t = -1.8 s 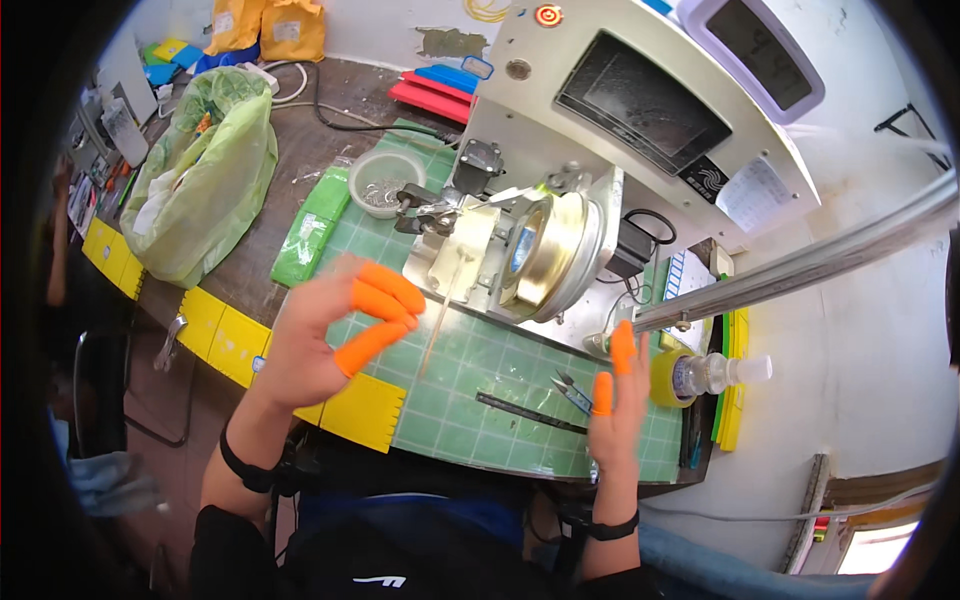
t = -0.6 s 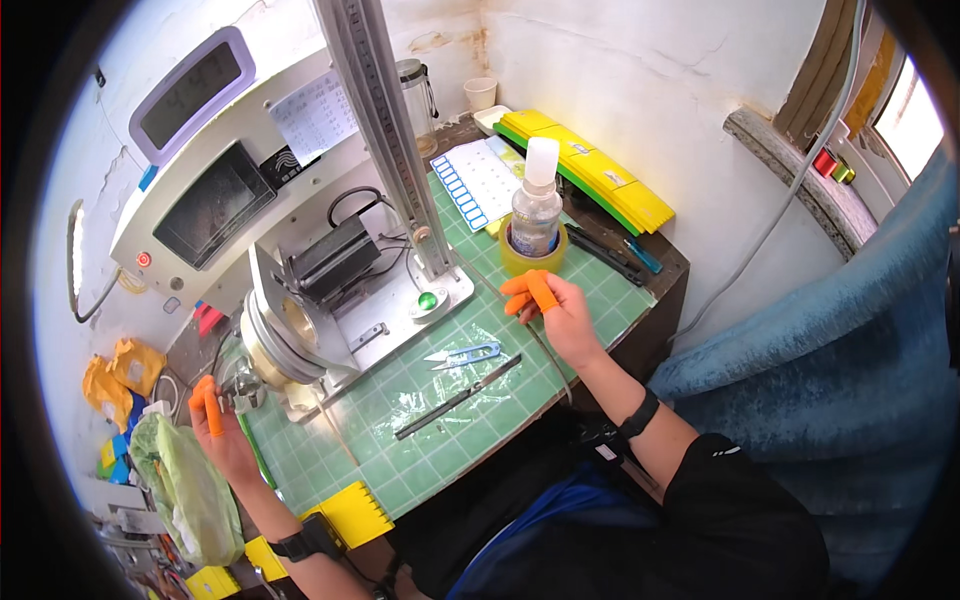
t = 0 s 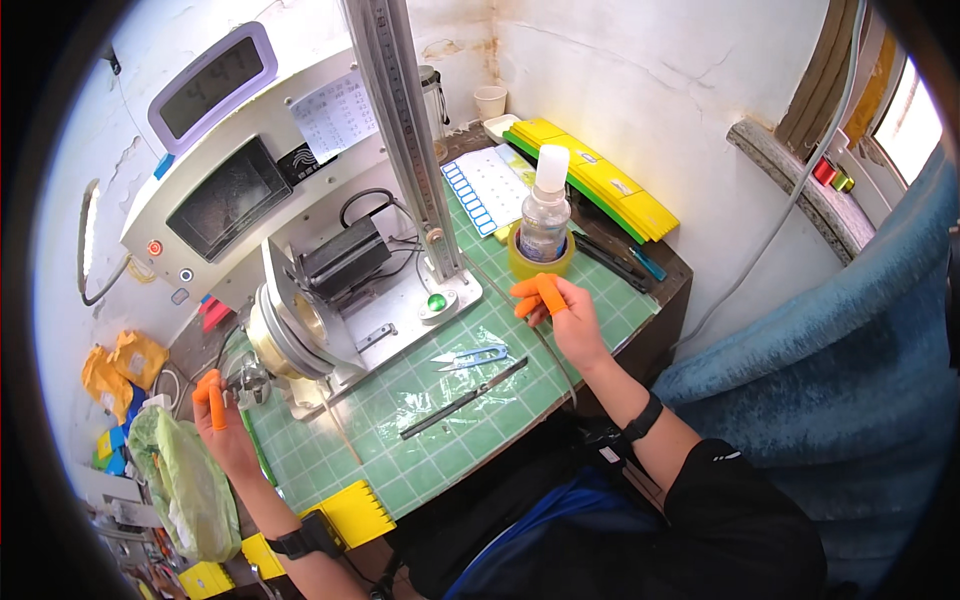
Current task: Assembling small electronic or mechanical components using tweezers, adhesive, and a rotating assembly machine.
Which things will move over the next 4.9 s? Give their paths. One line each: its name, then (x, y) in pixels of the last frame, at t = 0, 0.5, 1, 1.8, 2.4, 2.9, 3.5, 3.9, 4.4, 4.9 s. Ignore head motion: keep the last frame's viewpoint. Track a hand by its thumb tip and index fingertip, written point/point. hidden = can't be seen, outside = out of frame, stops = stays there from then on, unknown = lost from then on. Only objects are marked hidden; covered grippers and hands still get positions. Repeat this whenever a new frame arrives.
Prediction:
left hand: (214, 395)/(210, 381) (213, 391)/(210, 377) (222, 386)/(218, 372) (235, 377)/(236, 367) (240, 372)/(237, 356) (237, 372)/(237, 358) (234, 378)/(235, 368) (237, 374)/(235, 359) stops
right hand: (542, 281)/(518, 292) (542, 280)/(517, 291) (551, 277)/(529, 287) (562, 264)/(542, 280) (553, 264)/(534, 277) (554, 263)/(536, 277) (556, 265)/(536, 282) (552, 264)/(536, 276) (564, 247)/(548, 257) (563, 248)/(547, 258)

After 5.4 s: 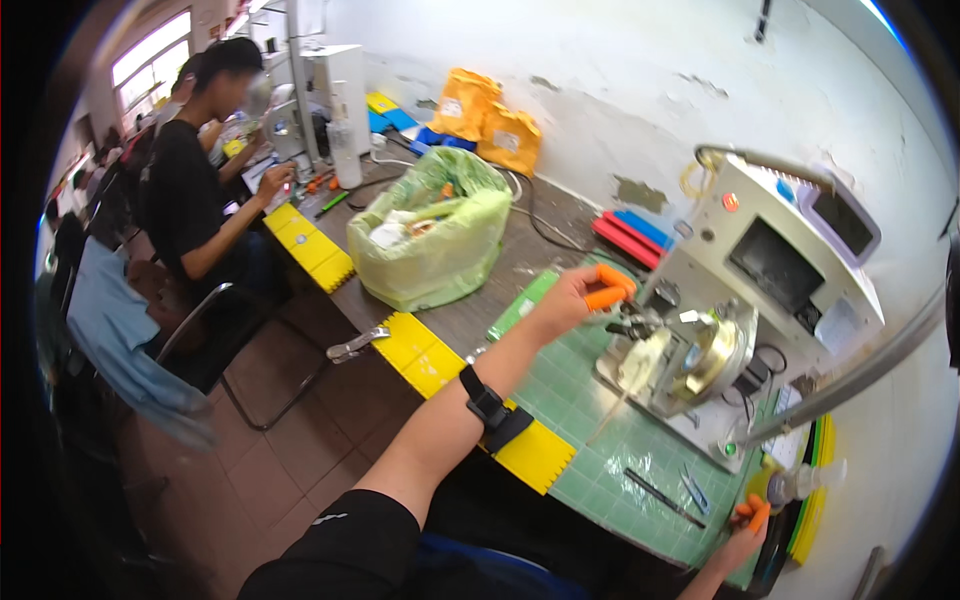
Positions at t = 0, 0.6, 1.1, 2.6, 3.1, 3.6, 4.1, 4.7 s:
blue thread snips: (693, 489) (693, 489) (693, 491) (655, 360) (665, 467) (686, 470) stops
left hand: (619, 291)/(626, 285) (623, 305)/(637, 290) (630, 320)/(638, 311) (657, 308)/(660, 304) (541, 250)/(551, 242) (520, 274)/(534, 263) (578, 357)/(604, 335) (670, 385)/(681, 331)
right hand: (766, 505)/(753, 496) (765, 510)/(754, 499) (693, 506)/(705, 486) (667, 362)/(647, 353) (662, 466)/(652, 461) (679, 475)/(689, 453) (660, 445)/(657, 414) (686, 442)/(688, 386)

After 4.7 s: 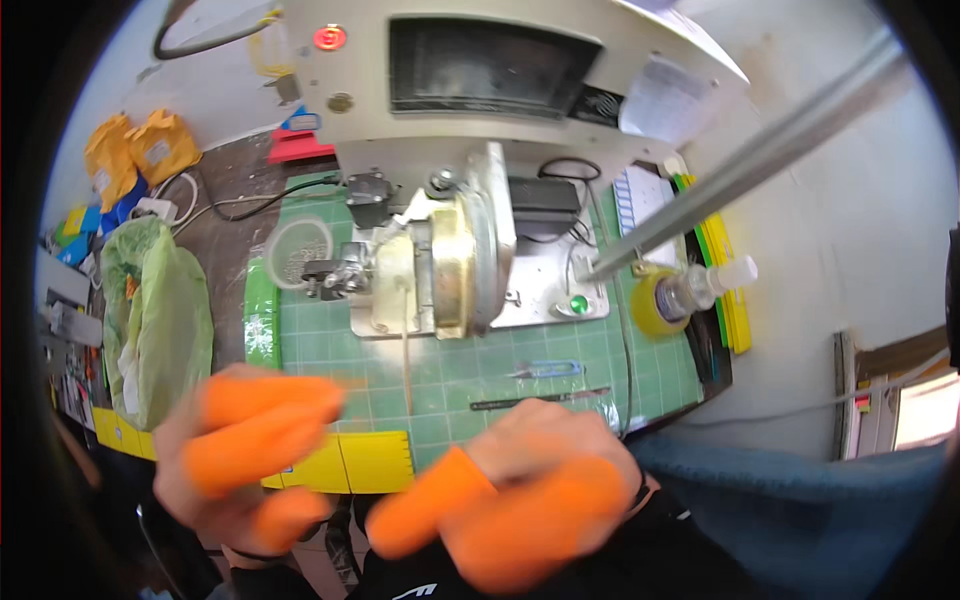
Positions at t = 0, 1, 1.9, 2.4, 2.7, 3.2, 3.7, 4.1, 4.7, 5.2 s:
left hand: (364, 509)/(313, 427) (326, 304)/(340, 229) (321, 293)/(325, 242) (259, 340)/(258, 335) (225, 343)/(223, 328) (195, 389)/(180, 359) (322, 300)/(336, 235) (343, 306)/(346, 288) (343, 291)/(334, 271) (337, 313)/(328, 308)
right hand: (456, 526)/(401, 460) (366, 307)/(372, 264) (375, 280)/(373, 268) (374, 269)/(372, 265) (375, 260)/(373, 258) (375, 261)/(374, 258) (374, 280)/(374, 266) (375, 279)/(373, 268) (362, 293)/(359, 280) (434, 421)/(422, 417)

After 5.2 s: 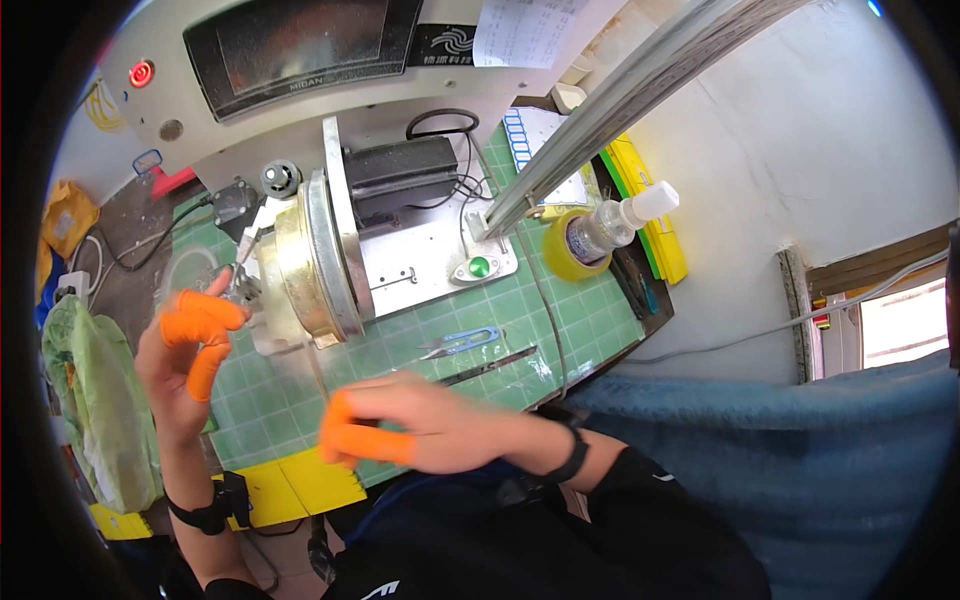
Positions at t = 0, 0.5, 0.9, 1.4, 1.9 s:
white glue bottle with teal needle tip: hidden hidden (533, 134) (352, 198) (332, 216)
left hand: (226, 345)/(219, 342) (241, 345)/(229, 335) (247, 338)/(232, 339) stops
right hand: (343, 434)/(335, 430) (722, 192)/(719, 169) (563, 161)/(612, 71) (310, 225)/(376, 101) (307, 257)/(350, 137)

